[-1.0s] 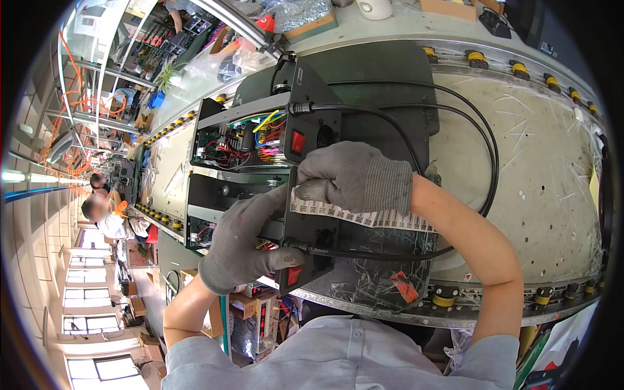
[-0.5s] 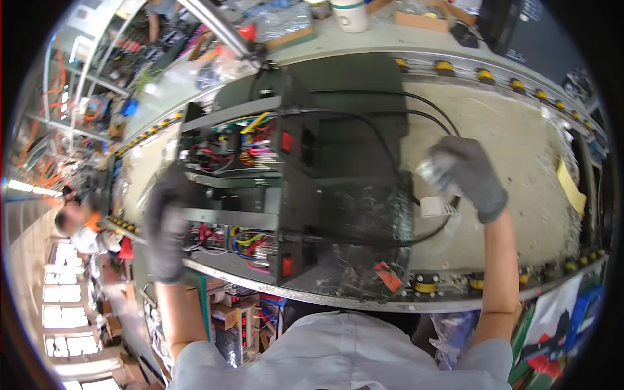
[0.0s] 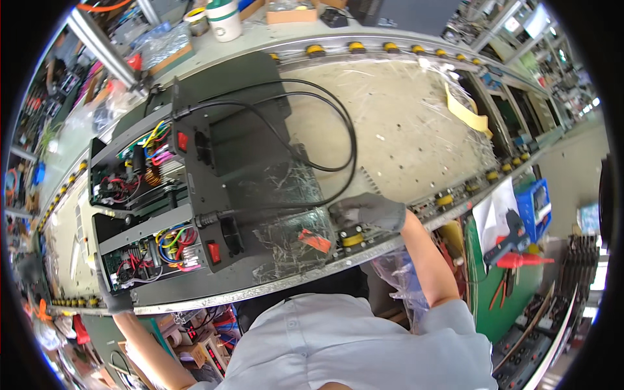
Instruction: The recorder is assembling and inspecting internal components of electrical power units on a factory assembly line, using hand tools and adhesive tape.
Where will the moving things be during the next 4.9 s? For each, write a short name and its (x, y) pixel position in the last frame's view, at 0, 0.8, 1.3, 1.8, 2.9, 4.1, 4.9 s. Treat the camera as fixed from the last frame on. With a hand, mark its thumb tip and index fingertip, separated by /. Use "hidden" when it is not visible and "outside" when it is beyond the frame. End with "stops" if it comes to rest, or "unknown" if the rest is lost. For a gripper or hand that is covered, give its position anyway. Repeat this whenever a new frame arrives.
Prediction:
red glue squeeze bottle: (517, 260) (527, 261) (516, 148) outside (222, 63) (133, 138) (136, 136)
open grey power unit chassis with wiring: (146, 161) (146, 161) (146, 161) (146, 161) (146, 161) (209, 135) (195, 142)
left hand: (98, 266)/(106, 252) (116, 251)/(122, 237) (181, 227)/(158, 188) (245, 135)/(240, 99) (281, 145)/(279, 108) (169, 171)/(149, 125) (167, 168)/(146, 131)
right hand: (357, 210)/(348, 205) (506, 251)/(513, 252) (524, 181)/(537, 146) outside (263, 54)/(267, 21) (164, 131)/(140, 114) (161, 126)/(145, 109)

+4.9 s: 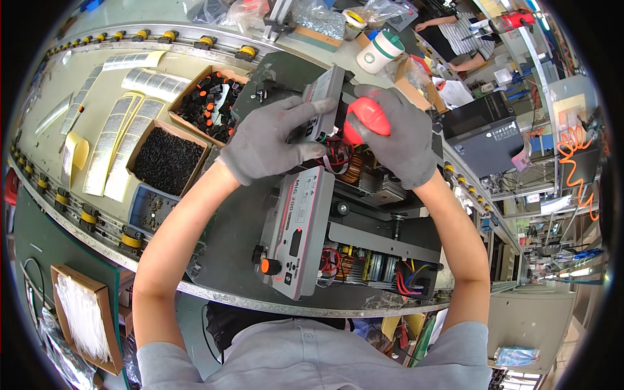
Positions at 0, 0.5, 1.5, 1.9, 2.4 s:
red glue squeeze bottle: (365, 119) (379, 101) (382, 151) (426, 141) (364, 123)
open grey power unit chassis with wiring: (361, 161) (364, 152) (367, 136) (363, 128) (365, 128)
left hand: (324, 158)/(328, 101) (335, 120)/(340, 74) (346, 94)/(346, 65) (345, 88)/(344, 63) (349, 81)/(346, 60)
right hand: (353, 119)/(363, 94) (368, 98)/(380, 73) (372, 153)/(380, 126) (414, 146)/(445, 121) (357, 129)/(375, 100)

